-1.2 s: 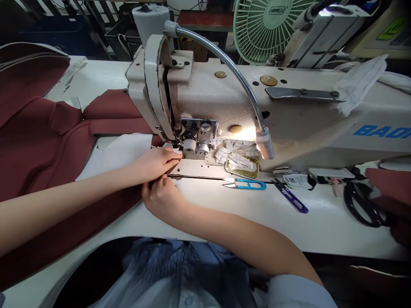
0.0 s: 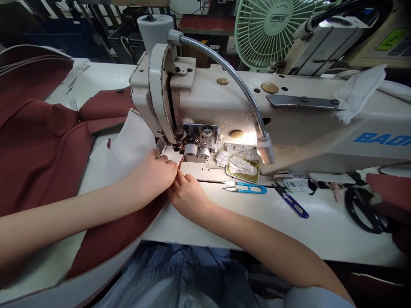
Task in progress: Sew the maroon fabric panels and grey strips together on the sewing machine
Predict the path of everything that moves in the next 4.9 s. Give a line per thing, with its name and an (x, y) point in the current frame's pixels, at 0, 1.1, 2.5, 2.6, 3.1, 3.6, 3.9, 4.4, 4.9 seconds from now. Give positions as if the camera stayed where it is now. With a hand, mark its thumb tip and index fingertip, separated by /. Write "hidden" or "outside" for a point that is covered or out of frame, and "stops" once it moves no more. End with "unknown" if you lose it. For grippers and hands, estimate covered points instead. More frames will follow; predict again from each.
large maroon sewn fabric cover: (67, 167) (64, 150) (51, 136) (51, 136) (56, 134) (66, 129) (66, 128) (68, 125) (67, 123)
left hand: (168, 170)/(173, 169) (169, 171)/(173, 171) (167, 179)/(170, 175) (169, 172)/(173, 169) (166, 173)/(171, 170) (168, 170)/(170, 174) (166, 170)/(170, 174) (173, 165)/(176, 166) (174, 160)/(177, 165)
right hand: (173, 188)/(172, 184) (174, 191)/(173, 179) (178, 202)/(175, 197) (179, 200)/(175, 192) (175, 186)/(173, 179) (175, 186)/(173, 183) (178, 183)/(175, 182) (179, 176)/(177, 178) (183, 172)/(180, 168)

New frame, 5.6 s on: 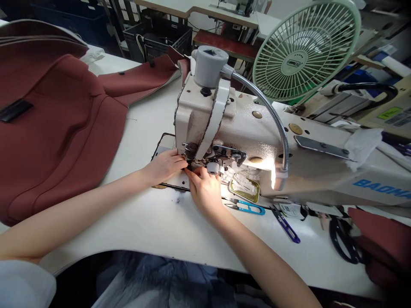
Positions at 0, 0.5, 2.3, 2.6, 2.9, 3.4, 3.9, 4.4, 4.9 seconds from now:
large maroon sewn fabric cover: (83, 115) (75, 119) (71, 206) (57, 211) (78, 191) (117, 163) (117, 163) (117, 159) (116, 166)
left hand: (184, 164)/(185, 169) (184, 162)/(183, 167) (158, 128)/(165, 133) (125, 150)/(135, 135) (152, 179)/(164, 176) (179, 164)/(183, 167) (179, 165)/(181, 169) (179, 167)/(181, 171) (176, 194)/(187, 178)
right hand: (192, 178)/(186, 169) (192, 178)/(187, 171) (156, 204)/(141, 192) (154, 199)/(142, 191) (163, 198)/(152, 188) (190, 184)/(181, 175) (192, 184)/(182, 176) (190, 187)/(181, 178) (191, 184)/(187, 181)

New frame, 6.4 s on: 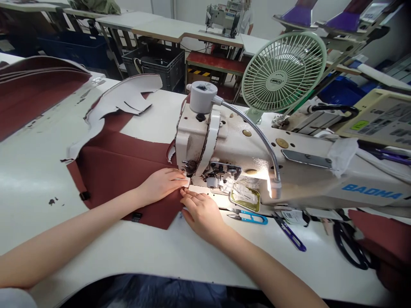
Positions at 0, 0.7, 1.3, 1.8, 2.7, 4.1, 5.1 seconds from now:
large maroon sewn fabric cover: (128, 163) (130, 159) (131, 157) (131, 154) (131, 153) (135, 150) outside
left hand: (181, 183)/(188, 182) (182, 177)/(185, 181) (183, 176)/(185, 177) (184, 178)/(187, 180) (183, 179)/(180, 186) (182, 180)/(181, 183) outside/(42, 252)
right hand: (183, 208)/(180, 202) (184, 201)/(178, 194) (185, 199)/(179, 192) (185, 201)/(179, 190) (182, 205)/(176, 195) (181, 200)/(176, 188) (177, 203)/(171, 198)

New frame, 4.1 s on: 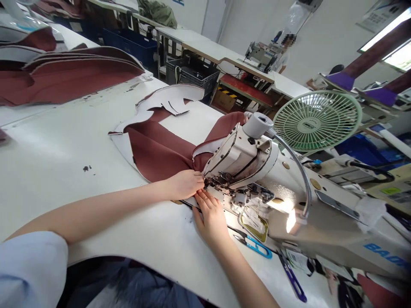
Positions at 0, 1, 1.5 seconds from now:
large maroon sewn fabric cover: (167, 147) (3, 292) (57, 268)
left hand: (198, 187)/(197, 190) (46, 228)/(75, 214) (168, 178)/(177, 159)
right hand: (195, 207)/(192, 194) (194, 209)/(188, 202) (182, 166)/(173, 165)

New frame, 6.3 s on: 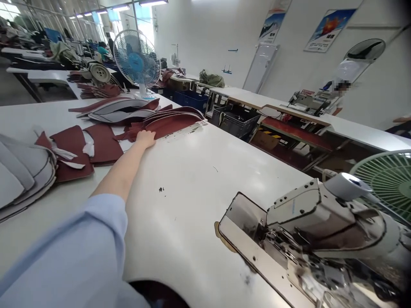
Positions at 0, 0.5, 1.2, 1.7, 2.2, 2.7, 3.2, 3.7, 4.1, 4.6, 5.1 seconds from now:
curved maroon fabric panel: (168, 125) (171, 123) (232, 181) (228, 182) (225, 191) (241, 196) (242, 190) (245, 191) (241, 190) (244, 191) (245, 191)
grey-backed maroon fabric strip: (104, 143) (104, 143) (104, 143) (104, 142) (159, 163) (216, 206) (223, 201) (225, 199) (225, 201) stops
left hand: (159, 142)/(154, 135) (166, 143)/(165, 139) (147, 165)/(157, 157) (104, 160)/(109, 157) (206, 184)/(205, 189) (234, 244)/(251, 244) (239, 250)/(261, 252) (239, 249)/(260, 249) (244, 252)/(262, 250) (246, 252)/(262, 252) (245, 250)/(261, 255)

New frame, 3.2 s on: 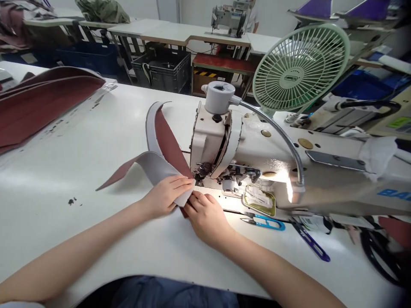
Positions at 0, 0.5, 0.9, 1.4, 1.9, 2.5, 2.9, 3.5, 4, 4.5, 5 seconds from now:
curved maroon fabric panel: (167, 144) (169, 143) (166, 144) (168, 143) (168, 143) (167, 134) (174, 128) (182, 123) (183, 120) stops
grey-backed maroon fabric strip: (151, 165) (154, 162) (155, 164) (157, 163) (157, 162) (156, 155) (162, 153) (162, 149) (161, 145) stops
left hand: (179, 197)/(196, 188) (181, 195)/(196, 185) (187, 195)/(201, 184) (188, 194)/(201, 186) (186, 194)/(200, 188) (190, 187)/(195, 188) (191, 186)/(197, 187) (191, 180)/(194, 184) (193, 176)/(194, 178) (193, 175)/(191, 181) (193, 173)/(193, 175)
right hand: (190, 210)/(185, 207) (191, 211)/(186, 210) (199, 207)/(194, 205) (199, 208)/(193, 205) (200, 209)/(196, 208) (201, 208)/(197, 205) (197, 209)/(193, 196) (197, 197)/(192, 187) (199, 194)/(194, 184) (239, 186)/(243, 185) (245, 181)/(241, 182)

